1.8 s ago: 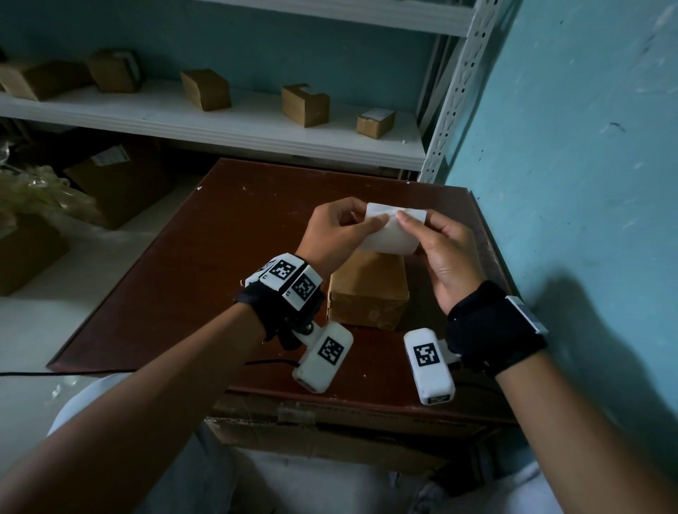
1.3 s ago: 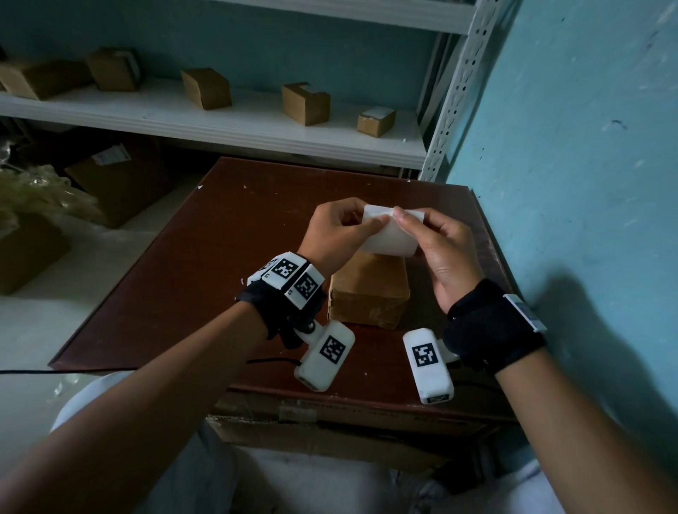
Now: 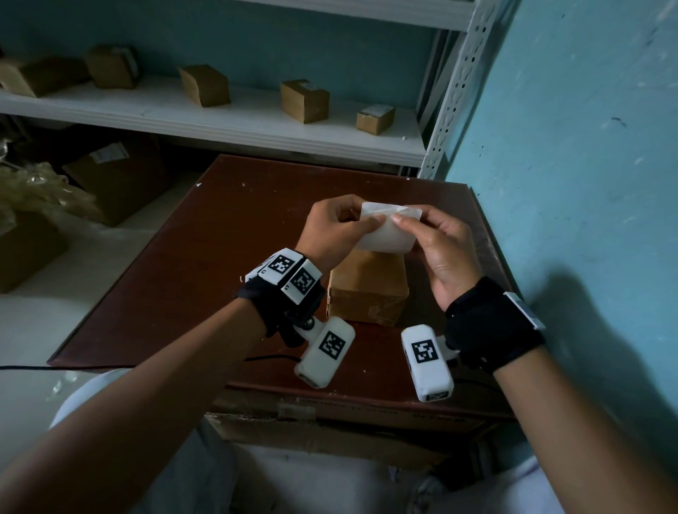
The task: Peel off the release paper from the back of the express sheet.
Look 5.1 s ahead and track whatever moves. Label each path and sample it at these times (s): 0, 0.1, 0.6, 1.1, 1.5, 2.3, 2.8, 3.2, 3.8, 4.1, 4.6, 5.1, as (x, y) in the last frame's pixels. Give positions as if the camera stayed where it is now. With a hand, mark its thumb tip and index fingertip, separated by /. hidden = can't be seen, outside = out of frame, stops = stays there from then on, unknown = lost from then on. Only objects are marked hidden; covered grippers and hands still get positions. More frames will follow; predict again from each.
white express label sheet with release paper: (388, 229) (388, 228) (388, 228) (389, 229) (389, 230) (387, 230) (386, 230) (380, 214) (389, 235) (392, 243) (381, 253) (381, 254)
left hand: (383, 215)/(380, 219) (384, 215)/(380, 218) (387, 209)/(383, 216) (389, 214)/(384, 219) (390, 216)/(385, 220) (387, 218)/(384, 219) (385, 217)/(381, 218) (377, 207)/(375, 206) (393, 249)/(396, 223) (406, 251)/(398, 228) (388, 215)/(387, 221) (384, 216)/(390, 223)
right hand: (396, 215)/(395, 210) (396, 215)/(395, 208) (400, 209)/(395, 211) (402, 207)/(398, 215) (401, 209)/(397, 215) (399, 211)/(394, 211) (398, 215)/(394, 211) (398, 209)/(420, 198) (404, 211)/(400, 211) (404, 212)/(396, 217) (399, 217)/(389, 217) (396, 217)/(386, 219)

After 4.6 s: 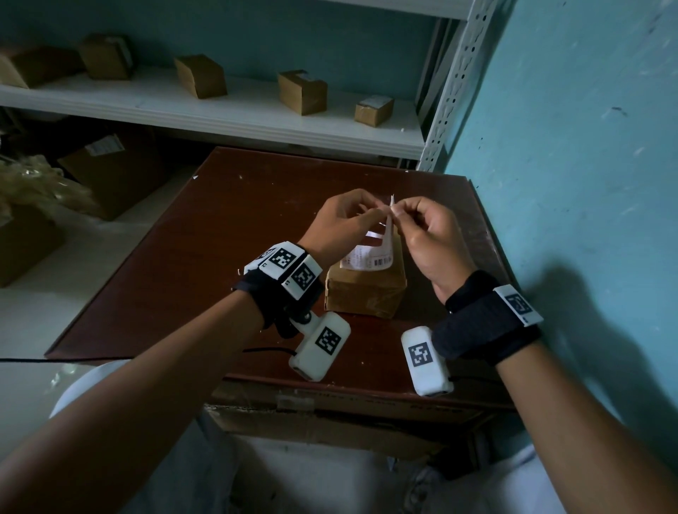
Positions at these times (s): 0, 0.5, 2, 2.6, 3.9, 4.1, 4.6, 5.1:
white express label sheet with release paper: (379, 245) (380, 245) (377, 245) (382, 236) (384, 226) (383, 223) (383, 205) (389, 218)
left hand: (386, 206)/(385, 213) (382, 207)/(388, 215) (376, 206)/(378, 209) (381, 207)/(385, 222) (373, 204)/(378, 217) (371, 204)/(374, 215) (390, 210)/(375, 195) (386, 214)/(369, 188)
right hand: (397, 209)/(387, 208) (394, 208)/(384, 210) (389, 213)/(382, 214) (389, 215)/(386, 212) (397, 210)/(390, 210) (395, 211)/(389, 210) (401, 210)/(394, 207) (400, 196)/(411, 189)

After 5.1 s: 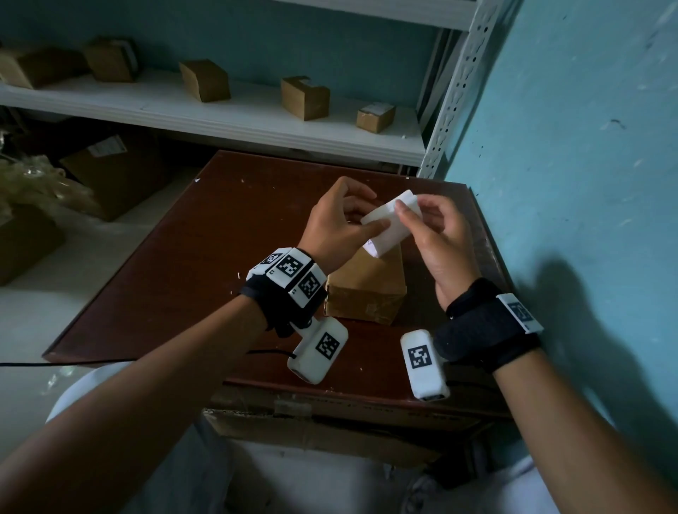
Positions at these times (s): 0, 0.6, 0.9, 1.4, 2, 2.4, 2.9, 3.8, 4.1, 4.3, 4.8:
left hand: (386, 221)/(371, 195) (386, 201)/(381, 210) (386, 206)/(383, 214) (385, 210)/(381, 212) (386, 211)/(380, 213) (387, 212)/(381, 214) (387, 207)/(390, 209) (384, 207)/(387, 209) (384, 209)/(382, 220) stops
right hand: (401, 204)/(412, 197) (406, 202)/(403, 198) (405, 206)/(401, 203) (403, 208)/(399, 201) (402, 204)/(399, 203) (400, 206)/(398, 203) (400, 208)/(400, 204) (403, 211)/(397, 208) (403, 211)/(396, 213) stops

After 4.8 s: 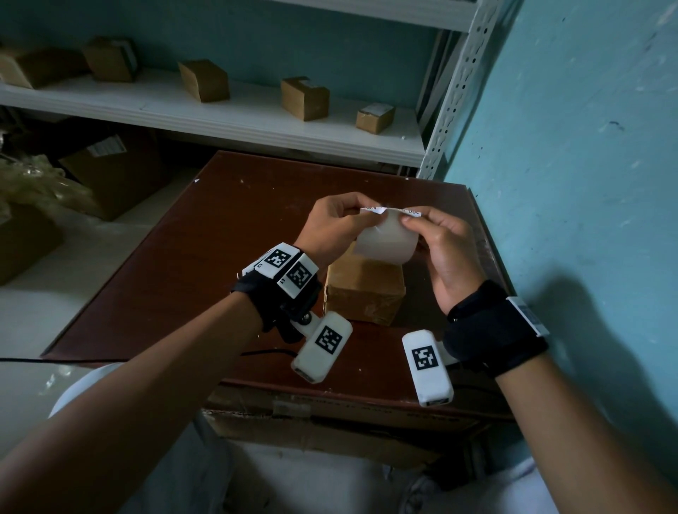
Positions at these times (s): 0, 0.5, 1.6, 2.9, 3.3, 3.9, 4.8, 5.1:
white express label sheet with release paper: (388, 234) (390, 229) (380, 233) (380, 228) (380, 227) (377, 225) stops
left hand: (383, 213)/(381, 218) (383, 204)/(381, 216) (383, 206)/(387, 212) (378, 204)/(381, 212) (374, 203)/(378, 210) (370, 203)/(375, 207) (367, 199)/(371, 204) (365, 198)/(369, 202)
right hand: (403, 217)/(395, 215) (406, 208)/(398, 215) (395, 206)/(398, 220) (403, 208)/(397, 225) (403, 210)/(399, 228) stops

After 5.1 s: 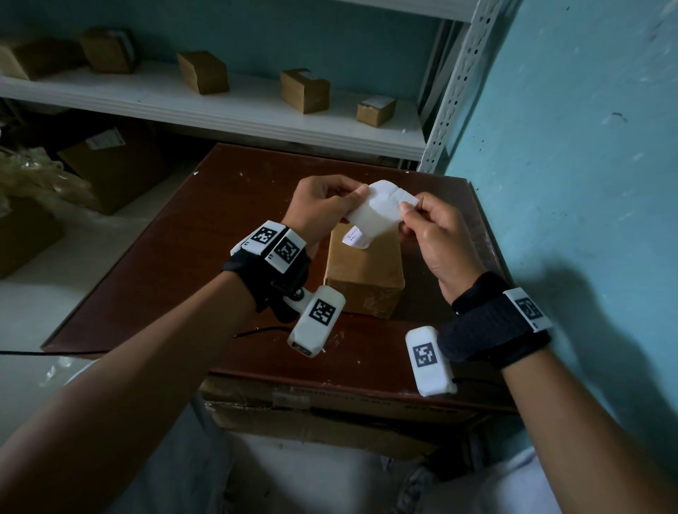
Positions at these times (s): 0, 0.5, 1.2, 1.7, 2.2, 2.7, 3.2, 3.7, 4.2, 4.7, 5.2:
white express label sheet with release paper: (376, 213) (376, 212) (379, 206) (390, 213) (391, 217) (392, 214) (379, 222) (372, 217) (372, 217) (370, 214) (368, 211)
left hand: (365, 190)/(368, 195) (362, 189)/(366, 192) (345, 150)/(372, 186) (381, 196)/(375, 202) (384, 199)/(381, 202) (387, 200)/(384, 206) (365, 183)/(360, 198) (360, 186)/(361, 195) (358, 185)/(360, 193) (356, 182)/(361, 190) (354, 182)/(358, 189)
right hand: (405, 204)/(401, 224) (406, 204)/(402, 225) (401, 204)/(401, 214) (409, 199)/(421, 198) (405, 190)/(404, 199) (405, 198)/(401, 202) (395, 209)/(407, 206) (393, 209)/(393, 223) (393, 210)/(395, 228) (392, 212)/(395, 229) (390, 215)/(394, 231)

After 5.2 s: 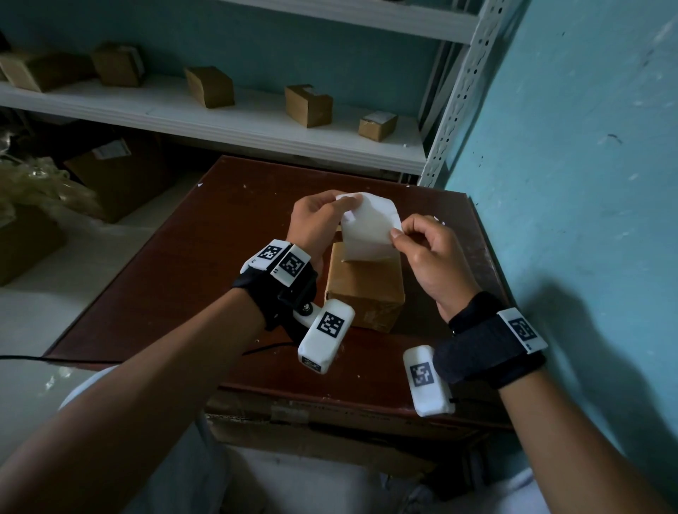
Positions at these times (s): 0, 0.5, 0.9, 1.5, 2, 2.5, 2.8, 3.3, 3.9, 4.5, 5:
white express label sheet with release paper: (370, 227) (367, 225) (366, 224) (365, 224) (392, 218) (388, 223) (387, 226) (381, 239) (382, 232) stops
left hand: (356, 198)/(360, 204) (354, 197)/(358, 203) (353, 197)/(357, 202) (350, 194)/(355, 199) (370, 203)/(378, 207) (365, 211)/(372, 189) (363, 193)/(377, 212) (363, 197)/(366, 218) (362, 189)/(363, 219) (358, 193)/(359, 216) (354, 193)/(355, 212)
right hand: (391, 231)/(395, 246) (391, 233)/(392, 246) (390, 233)/(394, 248) (388, 236)/(392, 250) (418, 216)/(419, 218) (424, 209)/(425, 209) (417, 204)/(418, 205) (396, 201)/(400, 223) (401, 204)/(392, 235) (402, 208)/(393, 231) (405, 210)/(400, 232)

